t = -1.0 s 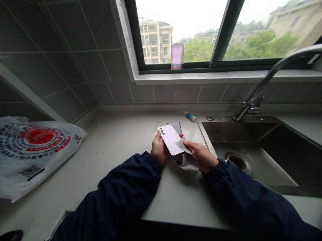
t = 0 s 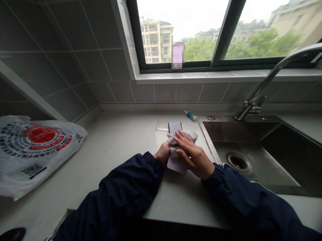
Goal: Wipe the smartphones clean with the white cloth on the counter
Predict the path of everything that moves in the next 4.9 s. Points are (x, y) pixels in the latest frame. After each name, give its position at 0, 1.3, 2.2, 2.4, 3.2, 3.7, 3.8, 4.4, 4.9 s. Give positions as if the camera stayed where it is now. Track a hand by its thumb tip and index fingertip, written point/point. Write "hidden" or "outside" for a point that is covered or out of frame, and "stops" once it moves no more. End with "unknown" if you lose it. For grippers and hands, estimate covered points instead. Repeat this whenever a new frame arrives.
light pink smartphone: (177, 157) (178, 159) (178, 156) (176, 154) (176, 146) (171, 141) (170, 140) (176, 149) (178, 158)
white cleaning cloth: (180, 142) (178, 142) (180, 144) (178, 145) (173, 147) (169, 151) (168, 149) (176, 142) (179, 141)
left hand: (176, 137)/(188, 136) (170, 133)/(185, 131) (167, 132)/(187, 135) (166, 132)/(187, 136) (159, 131)/(182, 140) (154, 130)/(178, 132) (154, 130)/(177, 132) (165, 130)/(181, 128) (171, 134)/(186, 132)
right hand: (179, 151)/(172, 138) (176, 152)/(174, 133) (176, 154)/(169, 142) (175, 157)/(168, 144) (175, 166)/(165, 159) (177, 161)/(169, 159) (177, 159)/(169, 156) (176, 153)/(173, 136) (176, 150)/(177, 132)

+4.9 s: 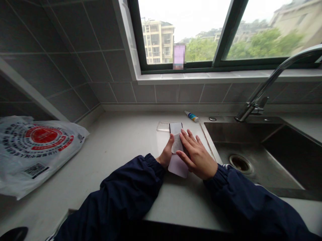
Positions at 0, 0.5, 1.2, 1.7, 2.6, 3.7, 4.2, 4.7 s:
light pink smartphone: (179, 159) (178, 156) (177, 146) (177, 145) (171, 141) (154, 129) (158, 131) (157, 132)
white cleaning cloth: (180, 143) (180, 143) (176, 146) (175, 146) (171, 145) (174, 166) stops
left hand: (172, 135)/(187, 133) (168, 133)/(189, 138) (163, 133)/(189, 141) (162, 132)/(188, 142) (165, 134)/(179, 132) (152, 121)/(156, 123) (166, 133)/(153, 119) (164, 134)/(154, 119)
right hand: (177, 152)/(178, 133) (174, 162)/(168, 145) (176, 163)/(167, 160) (175, 165)/(168, 159) (179, 154)/(171, 150) (179, 161)/(173, 158) stops

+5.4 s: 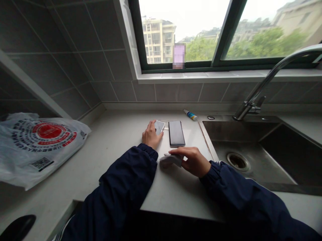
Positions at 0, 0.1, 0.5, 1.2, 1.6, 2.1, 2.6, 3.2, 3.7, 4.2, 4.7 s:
large black smartphone: (176, 133) (176, 133) (176, 133) (176, 133) (176, 133) (177, 134) (179, 132) (176, 139) (179, 142) (179, 143) (179, 145)
white cleaning cloth: (170, 161) (170, 161) (172, 160) (179, 153) (181, 153) (182, 150) (182, 150) (179, 152) (182, 146) stops
left hand: (163, 132)/(157, 121) (163, 132)/(158, 121) (162, 132)/(157, 122) (176, 138)/(174, 126) (177, 137)/(175, 127) (172, 133)/(171, 126) (168, 128)/(166, 123) (167, 127)/(179, 126) (183, 145)/(179, 130) stops
right hand: (174, 158)/(168, 155) (174, 158)/(168, 155) (182, 156)/(171, 150) (184, 145)/(179, 142) (184, 146)/(177, 141) (185, 143)/(178, 140) (188, 145)/(180, 138) (182, 142)/(186, 140) (188, 137)/(191, 140) (193, 133)/(193, 135) (190, 137)/(192, 140)

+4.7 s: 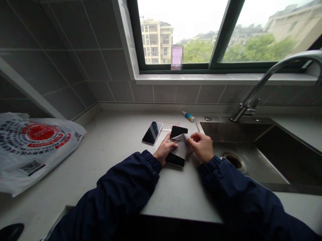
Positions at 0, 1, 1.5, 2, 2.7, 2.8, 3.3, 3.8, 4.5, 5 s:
large black smartphone: (178, 146) (179, 147) (179, 149) (180, 146) (182, 143) (181, 142) (183, 142) (182, 142) (181, 140) (183, 142)
white cleaning cloth: (182, 145) (183, 145) (184, 141) (182, 144) (184, 140) (184, 141) (187, 139) (184, 141) (181, 145) (183, 144)
left hand: (179, 145)/(178, 132) (181, 139)/(181, 133) (179, 136)/(187, 141) unknown
right hand: (188, 138)/(190, 141) (184, 138)/(187, 141) (187, 133)/(186, 132) (182, 138)/(182, 136) (186, 133)/(185, 131) (184, 135)/(183, 133) (188, 133)/(190, 130) (185, 135)/(185, 133) (180, 140)/(181, 138) (187, 135)/(187, 133)

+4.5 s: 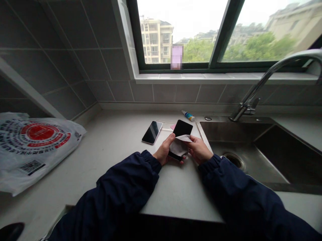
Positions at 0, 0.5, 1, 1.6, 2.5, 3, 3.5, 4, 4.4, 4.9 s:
large black smartphone: (180, 140) (182, 141) stops
white cleaning cloth: (180, 145) (183, 144) (186, 141) (187, 142) (191, 144) (186, 141) (186, 142) stops
left hand: (176, 134)/(185, 139) (183, 147)/(183, 136) (183, 149)/(183, 135) (184, 154)/(186, 138) (187, 148)/(186, 140) (181, 147)/(184, 140) (178, 148)/(184, 139) (184, 143)/(184, 139) (184, 145)/(184, 140) (185, 149)/(185, 141)
right hand: (180, 140)/(180, 138) (187, 135)/(187, 133) (191, 127)/(191, 133) (193, 127)/(193, 130) (186, 132)/(185, 131) (187, 137)/(187, 131) (187, 132)/(187, 132) (185, 135)/(186, 132) (190, 131)/(186, 130) (187, 131)/(186, 131)

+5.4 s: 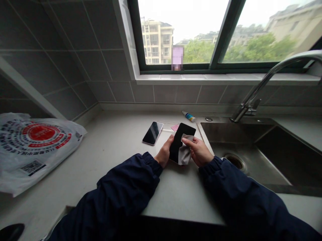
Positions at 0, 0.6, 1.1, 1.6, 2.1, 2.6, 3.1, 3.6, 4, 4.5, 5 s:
large black smartphone: (181, 143) (182, 143) (185, 147) (182, 145) (178, 141) (175, 138) (174, 137) (174, 138) (178, 139) (186, 146) (186, 148)
white cleaning cloth: (185, 150) (185, 149) (191, 143) (187, 146) (182, 146) (180, 145) (181, 145) (181, 147) (182, 146) (191, 145) (196, 141)
left hand: (174, 134)/(184, 136) (175, 133)/(184, 131) (180, 138)/(185, 132) (178, 137)/(185, 134) (172, 133)/(179, 127) (166, 130)/(176, 128) (165, 129)/(176, 129) (165, 129)/(176, 131) (169, 131)/(181, 132) (176, 138)/(189, 136) (178, 141)/(192, 139)
right hand: (181, 139)/(181, 136) (183, 136)/(181, 138) (191, 130)/(191, 131) (185, 134)/(184, 135) (177, 144)/(177, 141) (174, 149)/(175, 141) (175, 153)/(175, 140) (176, 155)/(173, 140) (174, 150)/(177, 143) (187, 133)/(188, 134) (192, 128)/(193, 130)

